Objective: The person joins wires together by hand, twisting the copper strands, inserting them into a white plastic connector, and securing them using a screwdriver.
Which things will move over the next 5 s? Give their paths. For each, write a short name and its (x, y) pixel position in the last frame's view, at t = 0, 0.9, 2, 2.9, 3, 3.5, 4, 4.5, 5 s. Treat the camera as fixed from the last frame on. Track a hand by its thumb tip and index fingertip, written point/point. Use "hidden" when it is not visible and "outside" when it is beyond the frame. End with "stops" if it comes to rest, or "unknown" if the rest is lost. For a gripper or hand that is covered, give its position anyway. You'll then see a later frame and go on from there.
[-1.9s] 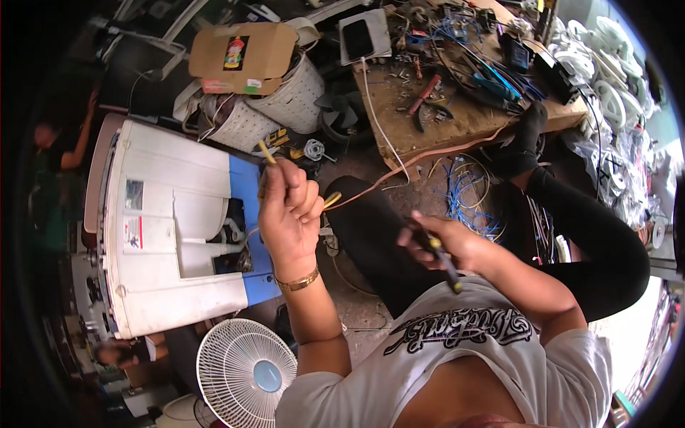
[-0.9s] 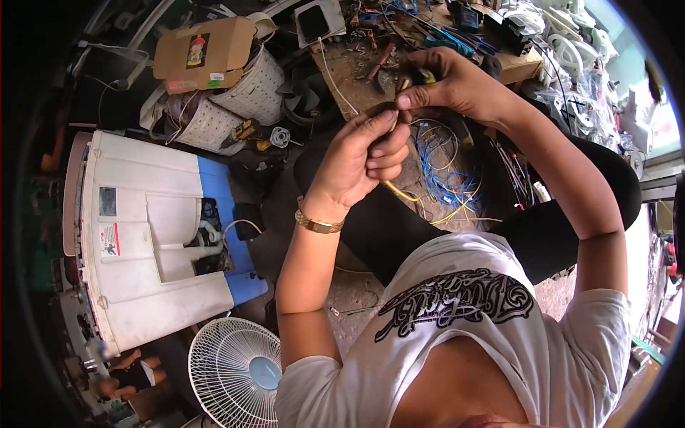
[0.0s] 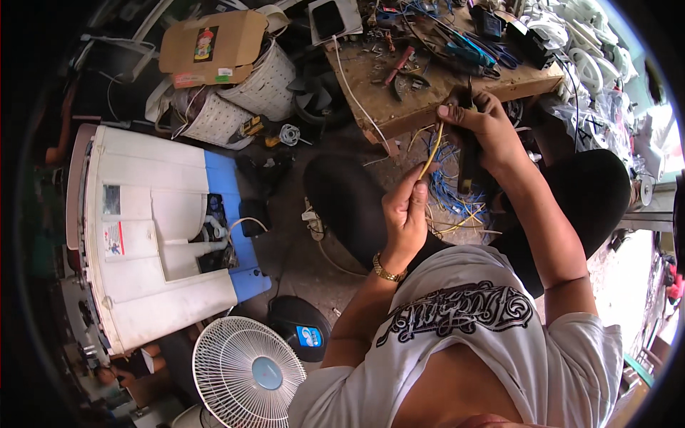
yellow-insulated copper wire: (431, 156) (449, 135) (441, 157) (447, 153) (447, 153) (430, 161) (441, 156) stops
black and yellow cutting pliers: (468, 148) (466, 153) (484, 135) (460, 170) (459, 170) (472, 161) (456, 175) (457, 167) (458, 174)
left hand: (424, 184)/(428, 165) (441, 151)/(436, 149) (437, 171)/(431, 171) (439, 174)/(436, 178) (438, 177)/(434, 180) (428, 178)/(427, 178) (434, 170)/(435, 177) (435, 171)/(437, 185) (427, 173)/(430, 188)
right hand: (439, 110)/(445, 107) (461, 142)/(452, 131) (477, 121)/(471, 117) (448, 160)/(442, 155) (447, 159)/(442, 156) (464, 143)/(455, 140) (444, 166)/(437, 159) (448, 155)/(441, 156) (445, 164)/(436, 158)

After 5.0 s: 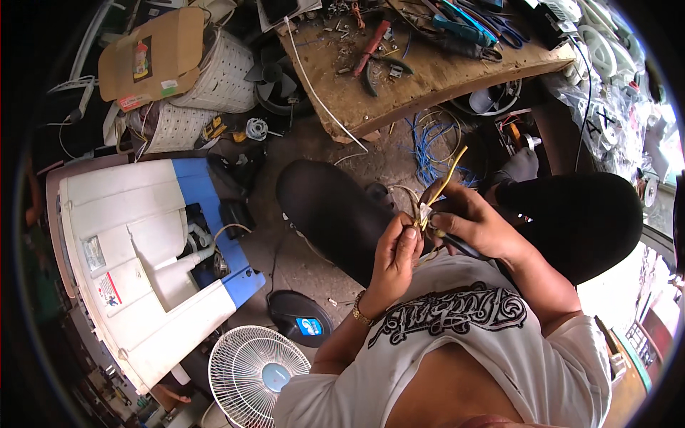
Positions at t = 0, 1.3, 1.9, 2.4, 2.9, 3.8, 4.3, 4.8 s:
yellow-insulated copper wire: (429, 204) (416, 219) (435, 216) (435, 212) (421, 230) (431, 194) (448, 237) (309, 242)
black and yellow cutting pliers: (449, 233) (476, 213) (458, 235) (460, 223) (512, 164) (485, 217) (497, 244) (586, 225)
left hand: (412, 227)/(415, 241) (400, 238)/(400, 260) (426, 227)/(425, 239) (423, 234)/(420, 250) (407, 248)/(405, 266) (441, 207)/(440, 200) (427, 248)/(438, 241) (304, 261)/(324, 254)
right hand: (433, 222)/(423, 206) (461, 198)/(447, 177) (442, 230)/(432, 213) (442, 218)/(435, 214) (513, 137)/(501, 143) (457, 215)/(468, 199) (466, 236)/(478, 222) (583, 187)/(590, 156)

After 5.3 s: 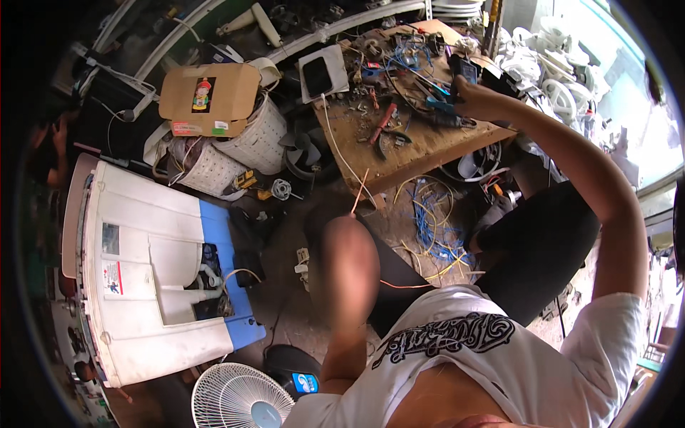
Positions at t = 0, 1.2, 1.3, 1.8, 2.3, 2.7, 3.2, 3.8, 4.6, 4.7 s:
yellow-insulated copper wire: (355, 205) (418, 145) (419, 143) (424, 125) (430, 142) (417, 144) (409, 127) (402, 149) (400, 118) (404, 120)
black and yellow cutting pliers: (462, 88) (480, 81) stops
left hand: (347, 232)/(350, 215) (394, 124)/(405, 114) (396, 125)/(400, 118) (355, 102)/(368, 90) (424, 149)/(405, 136) (418, 156)/(421, 157) (402, 129)/(406, 119) (401, 151)/(389, 137) (394, 125)/(407, 117) (395, 125)/(409, 119)
right hand: (453, 108)/(460, 93) (466, 149)/(438, 135) (462, 157)/(434, 144) (454, 147)/(441, 139) (469, 133)/(462, 128) (473, 107)/(464, 100) (463, 159)/(439, 144) (474, 146)/(466, 143) (464, 155)/(444, 137) (465, 160)/(443, 142)

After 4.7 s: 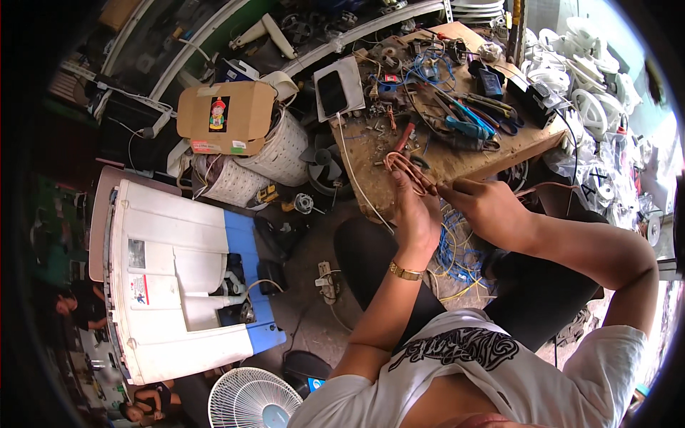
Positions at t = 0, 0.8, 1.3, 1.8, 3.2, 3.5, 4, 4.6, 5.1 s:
yellow-insulated copper wire: (402, 166) (424, 194) (432, 205) (404, 182) (450, 187) (433, 178) (452, 170) (445, 170) (449, 180)
left hand: (392, 174)/(409, 163) (430, 204)/(422, 187) (451, 215)/(432, 199) (414, 184)/(398, 169) (455, 191)/(444, 178) (433, 175)/(416, 171) (448, 173)/(435, 165) (439, 174)/(429, 164) (431, 174)/(433, 171)
right hand: (468, 209)/(444, 190) (486, 180)/(483, 173) (473, 147)/(469, 138) (475, 205)/(466, 199) (450, 178)/(451, 165) (440, 178)/(441, 178) (450, 190)/(450, 184) (450, 176)/(458, 168) (450, 174)/(458, 196)

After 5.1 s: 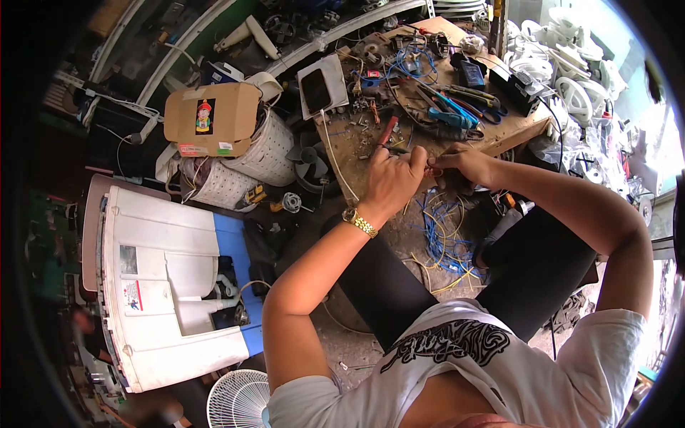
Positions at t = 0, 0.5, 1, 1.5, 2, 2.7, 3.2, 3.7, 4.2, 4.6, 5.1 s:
yellow-insulated copper wire: (430, 167) (433, 169) (353, 101) hidden hidden (361, 114) stops
long blue wire: (412, 61) (412, 61) (412, 61) (412, 61) (437, 113) (420, 197) (450, 185) (470, 191) (483, 202) (420, 217) (375, 212)
left hand: (412, 162)/(414, 159) (428, 158)/(426, 154) (362, 113)/(352, 116) (358, 58)/(362, 61) (358, 9)/(385, 5) (428, 214)/(431, 202) (437, 220)/(442, 214) (467, 250)/(480, 248) (456, 270)/(462, 260) (412, 248)/(413, 237) (374, 261)/(377, 255)
right hand: (431, 161)/(441, 182) (437, 163)/(452, 191) (436, 125)/(430, 124) (437, 130)/(432, 127) (477, 47)/(462, 25) (414, 178)/(422, 190) (463, 80)/(460, 97) (504, 20)/(503, 30) (507, 17)/(507, 25) (414, 70)/(412, 81) (391, 19)/(394, 33)

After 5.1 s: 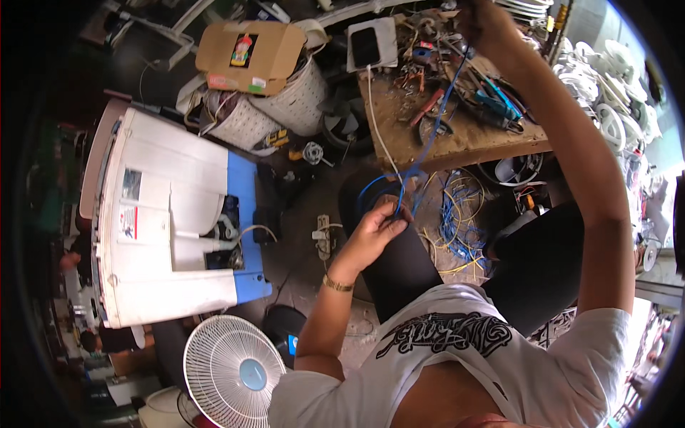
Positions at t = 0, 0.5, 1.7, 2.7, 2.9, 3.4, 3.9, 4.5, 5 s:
long blue wire: (415, 169) (396, 176) (446, 181) (402, 195) (419, 216) (442, 195) (434, 180) (429, 166) (400, 185)
left hand: (404, 219)/(408, 214) (396, 177)/(422, 180) (424, 210)/(435, 193) (278, 238)/(281, 227) (292, 252)/(295, 243) (431, 205)/(393, 163) (414, 193)/(426, 202) (355, 182)/(376, 181) (354, 188)/(363, 186)
right hand: outside/(475, 7) (433, 183)/(405, 143) (483, 140)/(487, 114) (507, 77)/(503, 83) (491, 109)/(488, 113) (455, 186)/(469, 184) (475, 165)/(485, 145) (539, 46)/(539, 73) (493, 128)/(485, 166)

